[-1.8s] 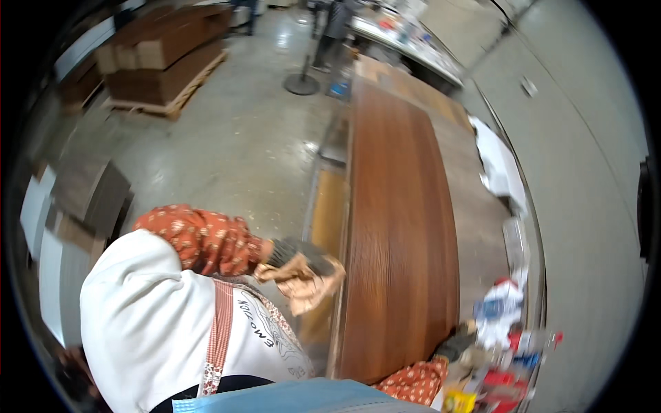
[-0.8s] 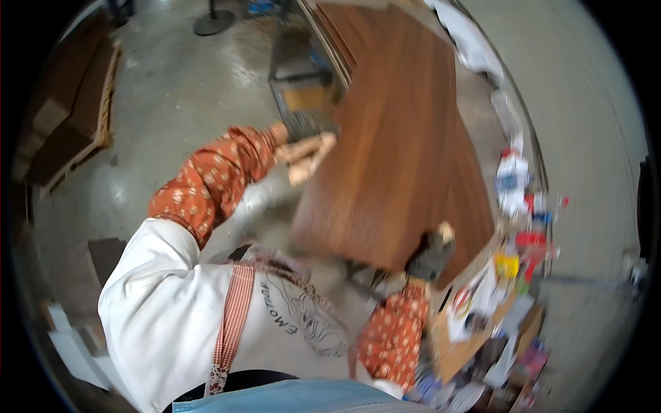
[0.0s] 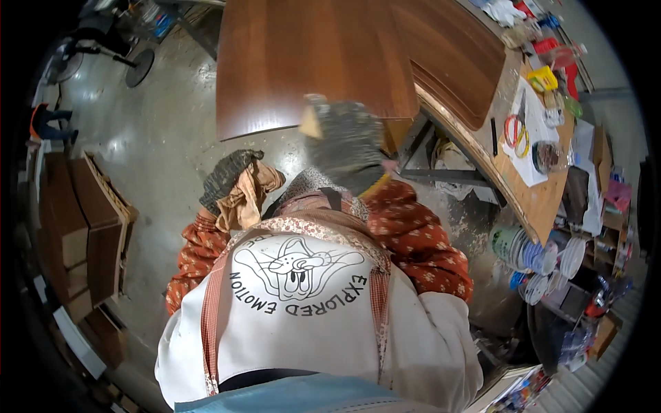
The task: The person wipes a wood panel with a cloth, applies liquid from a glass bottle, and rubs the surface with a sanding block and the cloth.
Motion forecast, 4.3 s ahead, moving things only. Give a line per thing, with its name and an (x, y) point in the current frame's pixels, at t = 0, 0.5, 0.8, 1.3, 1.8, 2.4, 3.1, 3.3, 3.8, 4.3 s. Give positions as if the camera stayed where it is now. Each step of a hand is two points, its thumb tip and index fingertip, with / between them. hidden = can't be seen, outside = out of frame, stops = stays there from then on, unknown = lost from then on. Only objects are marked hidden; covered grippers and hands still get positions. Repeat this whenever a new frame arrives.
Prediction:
brown wood-grain panel: (310, 52) (310, 52) (310, 52) (310, 52) (309, 11) (313, 11) (238, 27) (249, 18) (249, 22) (254, 32)
crumpled peach cloth: (246, 194) (309, 164) (335, 175) (226, 140) (238, 133) (338, 158) (224, 199) (191, 189) (136, 167) (133, 96)
small tan sanding block: (311, 119) (410, 114) (447, 113) (476, 73) (419, 55) (407, 51) (173, 155) (170, 136) outside outside
left hand: (243, 174)/(249, 157) (303, 142)/(307, 122) (332, 149)/(322, 128) (271, 100)/(243, 75) (276, 110)/(251, 85) (348, 147)/(345, 137) (207, 174)/(216, 165) (167, 169)/(173, 161) (110, 151)/(119, 144) (116, 81)/(120, 79)
right hand: (312, 134)/(315, 104) (405, 124)/(427, 106) (436, 124)/(455, 102) (461, 77)/(480, 60) (411, 72)/(415, 43) (404, 64)/(401, 45) (180, 170)/(174, 141) (178, 152)/(167, 118) outside outside

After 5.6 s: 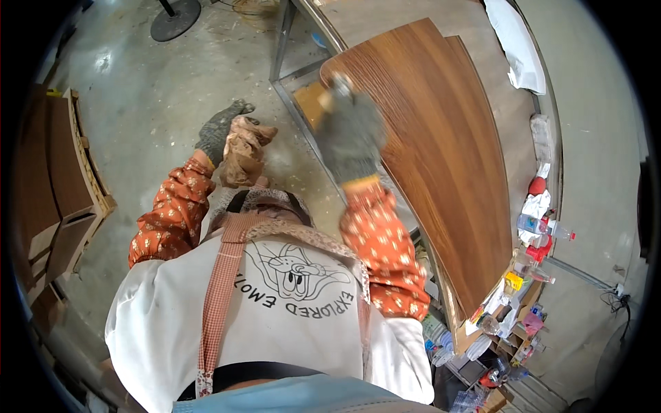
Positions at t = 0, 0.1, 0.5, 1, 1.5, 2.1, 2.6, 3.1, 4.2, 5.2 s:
crumpled peach cloth: (245, 151) (240, 155) (247, 149) (215, 87) (342, 75) (369, 76) (424, 132) (464, 195) (465, 203) (472, 280)
small tan sanding block: (330, 95) (367, 139) (314, 59) (437, 263) (406, 181) (387, 173) (439, 250) (457, 296) (463, 316) (466, 317)
left hand: (236, 117)/(249, 111) (226, 113)/(242, 112) (234, 113)/(252, 114) (192, 51)/(209, 50) (371, 114)/(391, 84) (370, 85)/(392, 65) (423, 149)/(446, 140) (451, 215)/(469, 215) (447, 211)/(466, 214) (456, 292)/(471, 291)
right hand: (330, 116)/(336, 90) (362, 149)/(371, 120) (318, 76)/(329, 64) (429, 255)/(449, 252) (395, 190)/(410, 180) (379, 191)/(395, 184) (429, 251)/(443, 253) (451, 289)/(452, 294) (460, 314)/(464, 314) (461, 317)/(473, 314)

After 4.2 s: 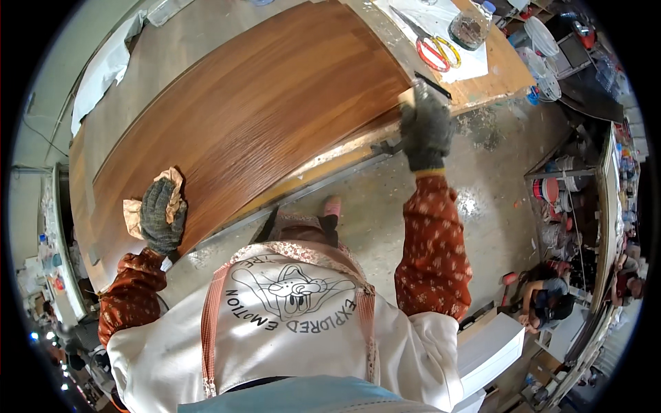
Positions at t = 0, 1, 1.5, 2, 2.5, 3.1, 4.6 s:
crumpled peach cloth: (150, 206) (250, 147) (262, 170) (264, 220) (237, 327) (289, 320) (210, 346)
small tan sanding block: (410, 97) (410, 92) (434, 70) (388, 68) (347, 186) (177, 311) (151, 292)
left hand: (179, 203)/(171, 183) (310, 146)/(308, 115) (332, 168)/(325, 142) (278, 198)/(264, 169) (247, 300)/(211, 309) (280, 322)/(265, 330) (214, 345)/(197, 340)
right hand: (399, 106)/(408, 94) (410, 101)/(405, 76) (433, 80)/(435, 57) (391, 82)/(384, 55) (354, 168)/(333, 186) (179, 291)/(176, 300) (162, 252)/(144, 263)

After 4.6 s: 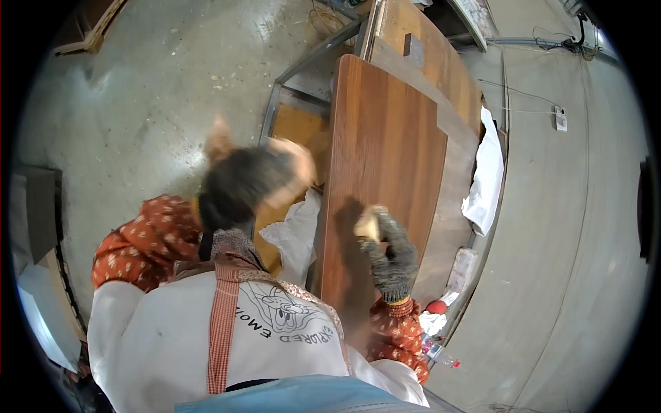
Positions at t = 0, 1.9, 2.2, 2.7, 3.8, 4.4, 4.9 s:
crumpled peach cloth: (279, 167) (298, 329) (298, 355) (290, 189) (130, 198) (151, 197) (179, 215)
small tan sanding block: (368, 223) (373, 346) (346, 388) (348, 394) stops
clear bottle with white cap: (394, 360) (394, 360) (394, 360) (394, 360) (404, 364) (424, 338) (349, 248)
left hand: (274, 166)/(298, 174) (313, 361)/(335, 365) (307, 379)/(324, 387) (284, 183)/(309, 172) (119, 191)/(121, 172) (137, 186)/(144, 175) (165, 205)/(174, 192)
right hand: (365, 247)/(377, 222) (357, 344)/(366, 342) (347, 391)/(350, 387) (360, 370)/(372, 370) (407, 353)/(410, 360) (418, 325)/(436, 322) (352, 255)/(363, 227)

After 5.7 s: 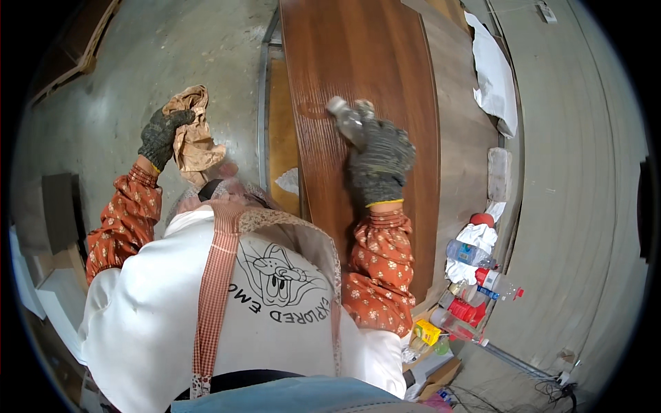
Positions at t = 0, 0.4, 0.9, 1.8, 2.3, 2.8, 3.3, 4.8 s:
crumpled peach cloth: (196, 134) (216, 97) (318, 94) (322, 132) (374, 141) (393, 135) (393, 135) (404, 181)
clear bottle with white cap: (352, 124) (394, 144) (424, 208) (425, 208) (426, 215) (421, 210) (306, 54) (396, 45)
left hand: (187, 112)/(192, 105) (211, 86)/(213, 67) (321, 117)/(346, 107) (288, 141)/(326, 140) (354, 172)/(377, 171) (381, 124)/(412, 91) (282, 87)/(299, 69) (357, 79)/(373, 37)
right hand: (360, 141)/(359, 104) (393, 168)/(411, 134) (411, 190)/(443, 201) (411, 196)/(435, 208) (407, 204)/(432, 217) (405, 196)/(435, 203) (304, 95)/(341, 61) (409, 242)/(420, 230)

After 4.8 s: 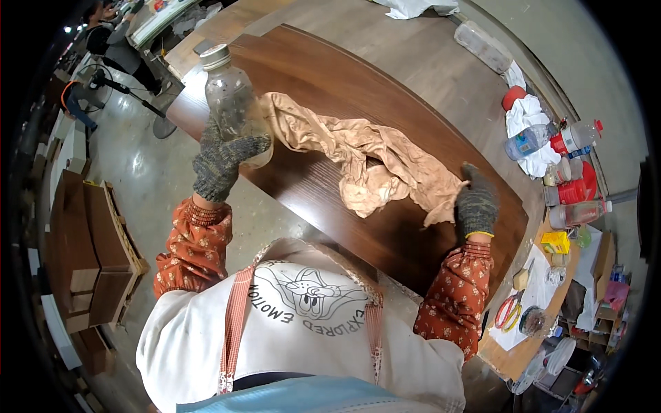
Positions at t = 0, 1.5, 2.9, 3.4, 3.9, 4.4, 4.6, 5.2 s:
crumpled peach cloth: (370, 163) (372, 177) (346, 189) (388, 180) (489, 154) (362, 134) (307, 136) (288, 122)
clear bottle with white cap: (236, 105) (336, 132) (300, 174) (335, 166) (224, 161) (199, 191) (197, 187) (194, 182)
left hand: (263, 139)/(245, 99) (335, 153)/(331, 120) (272, 181)/(287, 143) (315, 194)/(318, 144) (237, 188)/(227, 160) (222, 211)/(187, 188) (220, 208)/(186, 186) (217, 203)/(183, 189)
right hand: (462, 185)/(463, 166) (365, 188)/(370, 157) (355, 195)/(349, 180) (396, 180)/(405, 153) (513, 157)/(522, 133) (337, 140)/(340, 123) (288, 159)/(290, 142) (293, 175)/(285, 148)

